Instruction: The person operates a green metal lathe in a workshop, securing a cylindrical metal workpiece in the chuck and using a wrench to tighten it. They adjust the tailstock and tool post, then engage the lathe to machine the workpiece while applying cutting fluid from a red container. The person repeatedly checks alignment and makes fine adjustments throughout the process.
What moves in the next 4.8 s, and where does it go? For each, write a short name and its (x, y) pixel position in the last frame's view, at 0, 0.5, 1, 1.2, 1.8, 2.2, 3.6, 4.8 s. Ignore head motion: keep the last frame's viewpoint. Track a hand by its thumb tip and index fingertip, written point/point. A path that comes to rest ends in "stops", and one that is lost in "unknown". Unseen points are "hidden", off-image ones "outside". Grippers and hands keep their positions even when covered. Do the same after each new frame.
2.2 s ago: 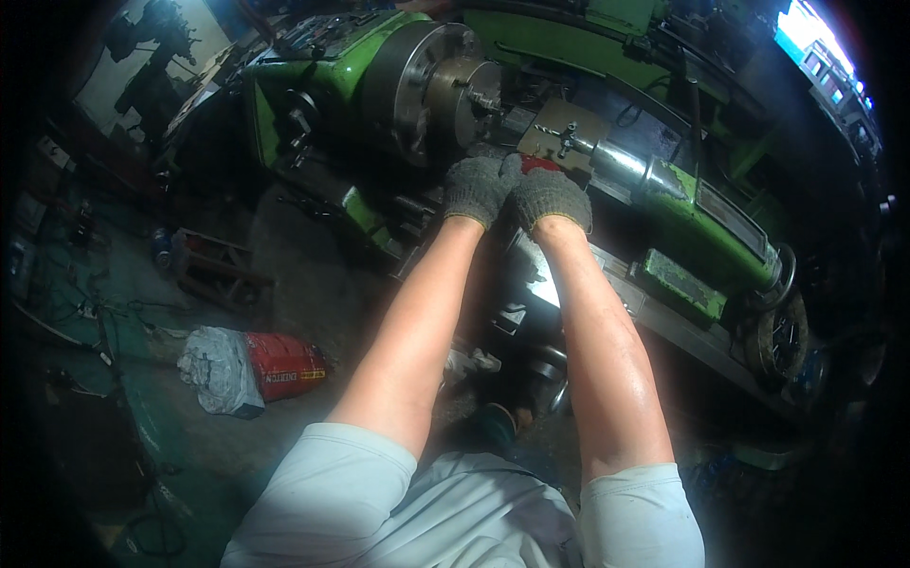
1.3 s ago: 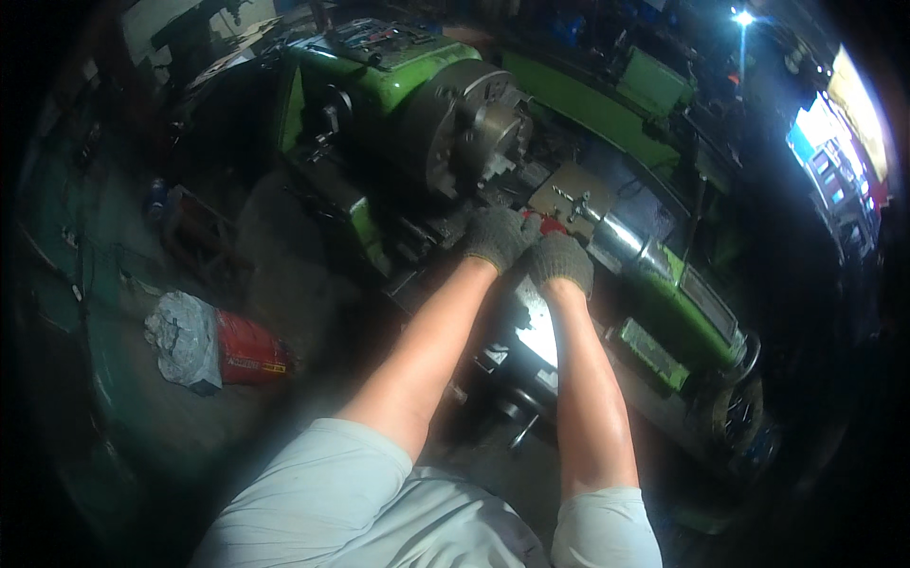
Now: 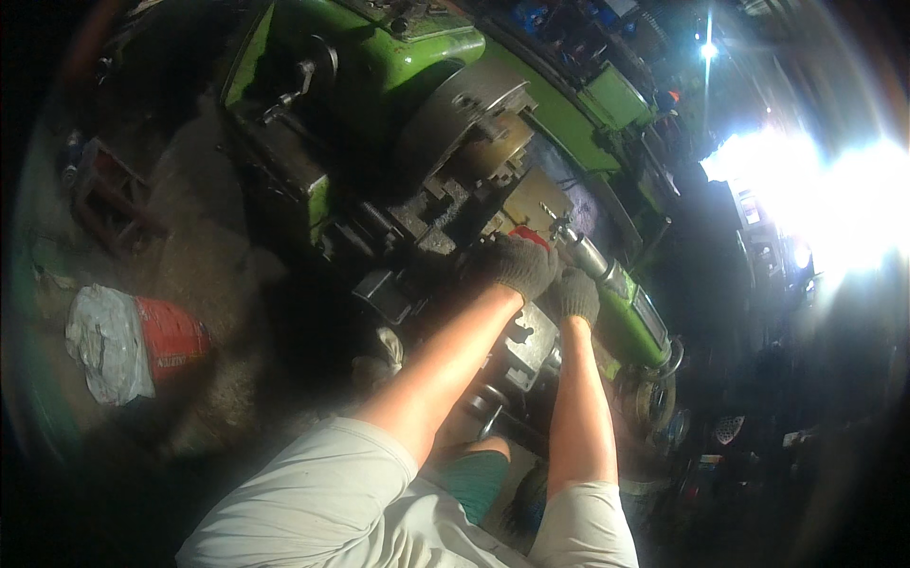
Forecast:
small red-handled brush: hidden hidden hidden hidden hidden (522, 245) (537, 241) (545, 253)
left hand: (554, 252)/(535, 260) (544, 250)/(531, 252) (530, 246)/(518, 246) (514, 242)/(507, 240) (502, 246)/(495, 240) (507, 252)/(503, 247) (535, 261)/(524, 266) (542, 255)/(521, 262)
right hand: (551, 256)/(564, 277) (549, 264)/(558, 277) (548, 261)/(548, 269) (541, 263)/(537, 271) (562, 283)/(553, 275) (536, 256)/(533, 244) (547, 253)/(548, 248) (567, 265)/(563, 260)

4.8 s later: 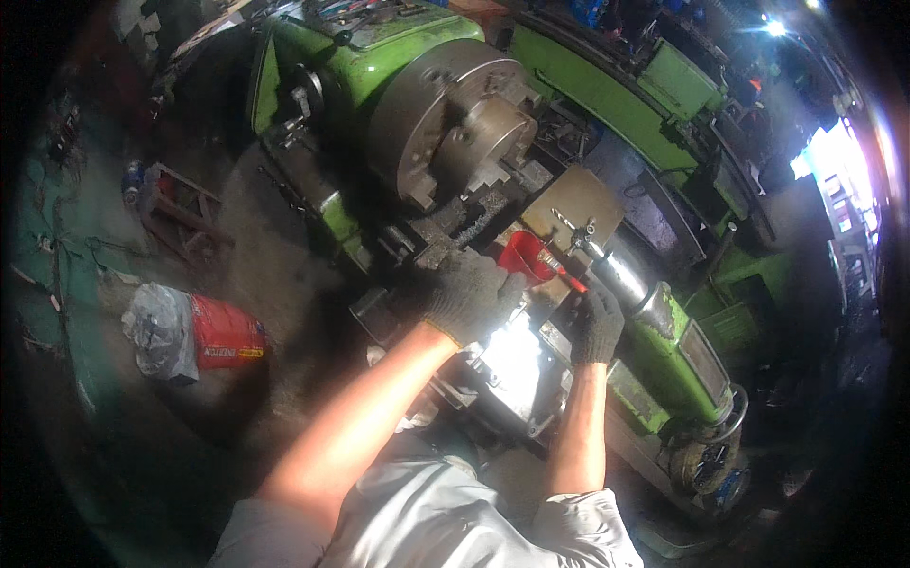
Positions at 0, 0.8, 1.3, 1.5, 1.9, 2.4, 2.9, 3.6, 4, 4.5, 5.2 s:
small red-handled brush: (563, 274) (558, 275) (557, 273) (557, 273) (559, 274) (583, 265) (571, 203) (574, 211) (583, 207) (558, 194) (530, 181)
left hand: (521, 280)/(497, 289) (522, 275)/(499, 286) (519, 273)/(497, 283) (521, 273)/(500, 283) (521, 280)/(499, 284) (520, 278)/(496, 285) (521, 278)/(500, 282) (521, 284)/(502, 287) (522, 277)/(501, 286) (513, 274)/(494, 282) (501, 279)/(495, 277)
right hand: (591, 290)/(589, 283) (591, 292)/(584, 287) (590, 291)/(583, 282) (590, 290)/(583, 282) (591, 289)/(584, 282) (594, 278)/(600, 265) (589, 211)/(591, 202) (595, 218)/(592, 210) (601, 213)/(597, 207) (552, 184)/(551, 189) (540, 189)/(543, 183)

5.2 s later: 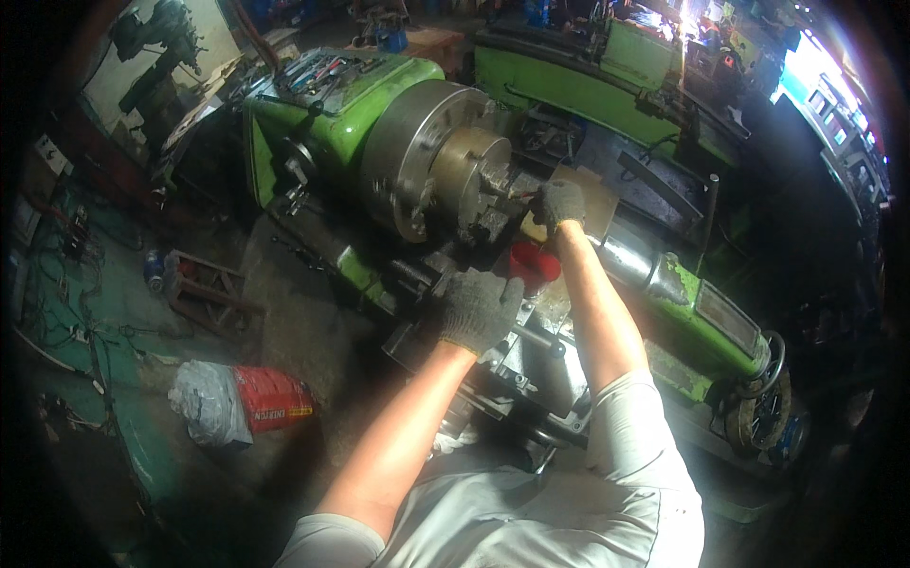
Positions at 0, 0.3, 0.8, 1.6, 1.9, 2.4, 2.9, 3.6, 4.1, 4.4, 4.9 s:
small red-handled brush: (526, 195) (529, 197) (540, 178) (529, 207) (576, 229) (569, 216) (534, 218) (585, 230) (544, 210) (559, 181) (549, 267)
left hand: (512, 291)/(507, 290) (515, 291)/(510, 290) (513, 287)/(504, 291) (514, 305)/(508, 301) (516, 308)/(510, 303) (516, 308)/(513, 300) (515, 319)/(515, 300) (514, 310)/(510, 304) (517, 302)/(508, 302) (519, 299)/(505, 306) (524, 299)/(508, 297)
right hand: (537, 200)/(539, 194) (540, 207)/(542, 198) (558, 175)/(555, 176) (550, 191)/(540, 194) (582, 216)/(573, 222) (572, 198)/(563, 201) (552, 202)/(537, 210) (592, 217)/(588, 218) (561, 199)/(552, 199) (582, 169)/(580, 162) (578, 274)/(583, 257)

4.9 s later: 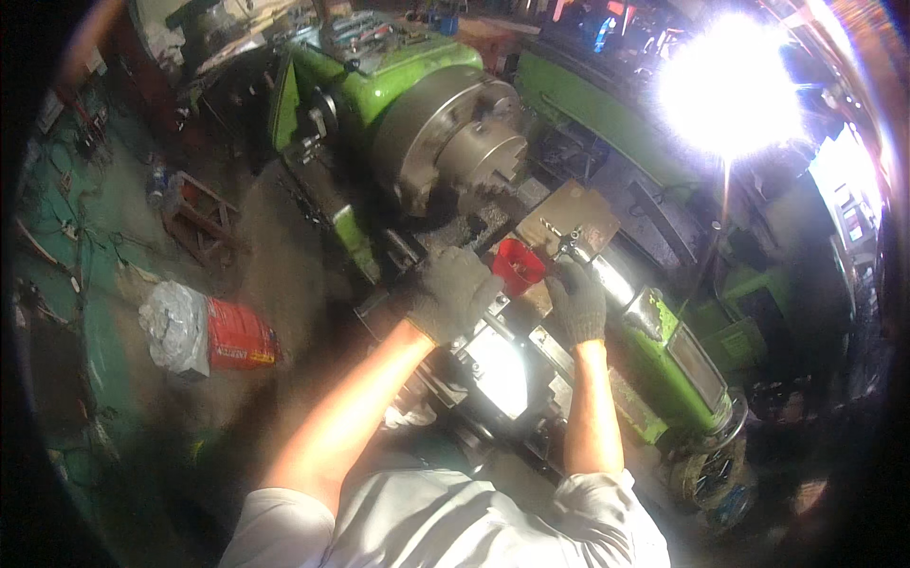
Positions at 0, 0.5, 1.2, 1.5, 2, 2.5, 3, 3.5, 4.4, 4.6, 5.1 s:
left hand: (500, 290)/(485, 285) (493, 300)/(488, 294) (488, 291)/(483, 281) (458, 288)/(456, 275) (461, 284)/(453, 280) (497, 273)/(490, 254) (528, 266)/(529, 246) (504, 259)/(505, 236) (487, 326)/(481, 295) stops
right hand: (558, 282)/(567, 267) (564, 458)/(574, 450) (669, 467)/(687, 456) (706, 405)/(728, 391) (705, 444)/(711, 438) (739, 414)/(743, 417) (740, 422)/(737, 414) (735, 414)/(738, 398) (738, 398)/(738, 381) (741, 407)/(737, 390) (737, 406)/(735, 389)

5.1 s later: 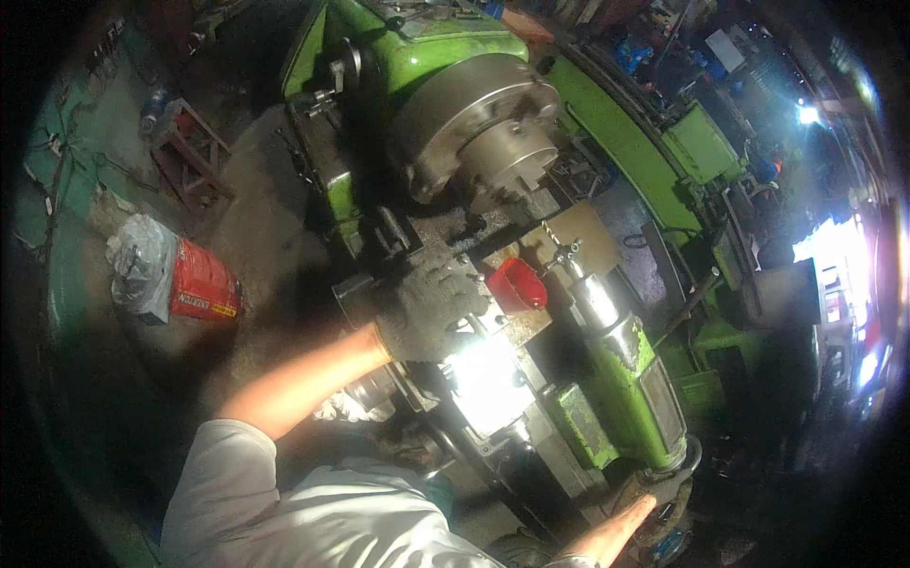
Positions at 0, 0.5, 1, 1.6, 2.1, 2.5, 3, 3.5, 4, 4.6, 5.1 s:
green lathe tailstock: (640, 389) (636, 382) (635, 378) (638, 380) (635, 385) (635, 379) (625, 364) (615, 357) (611, 355) (613, 346) (612, 354)
left hand: (478, 343)/(479, 310) (476, 343)/(476, 311) (477, 346)/(478, 313) (479, 348)/(480, 316) (479, 349)/(480, 317) (474, 342)/(479, 315) (467, 333)/(479, 299) (480, 325)/(476, 303) (456, 270)/(427, 256) (452, 260)/(429, 251) (454, 260)/(413, 247)
right hand: (695, 456)/(696, 438) (692, 452)/(698, 436) (692, 453)/(694, 437) (694, 451)/(697, 434) (694, 452)/(697, 434) (694, 456)/(695, 438) (685, 460)/(672, 447) (661, 446)/(666, 442) (653, 444)/(657, 438) (652, 438)/(655, 436) (641, 469)/(643, 457)

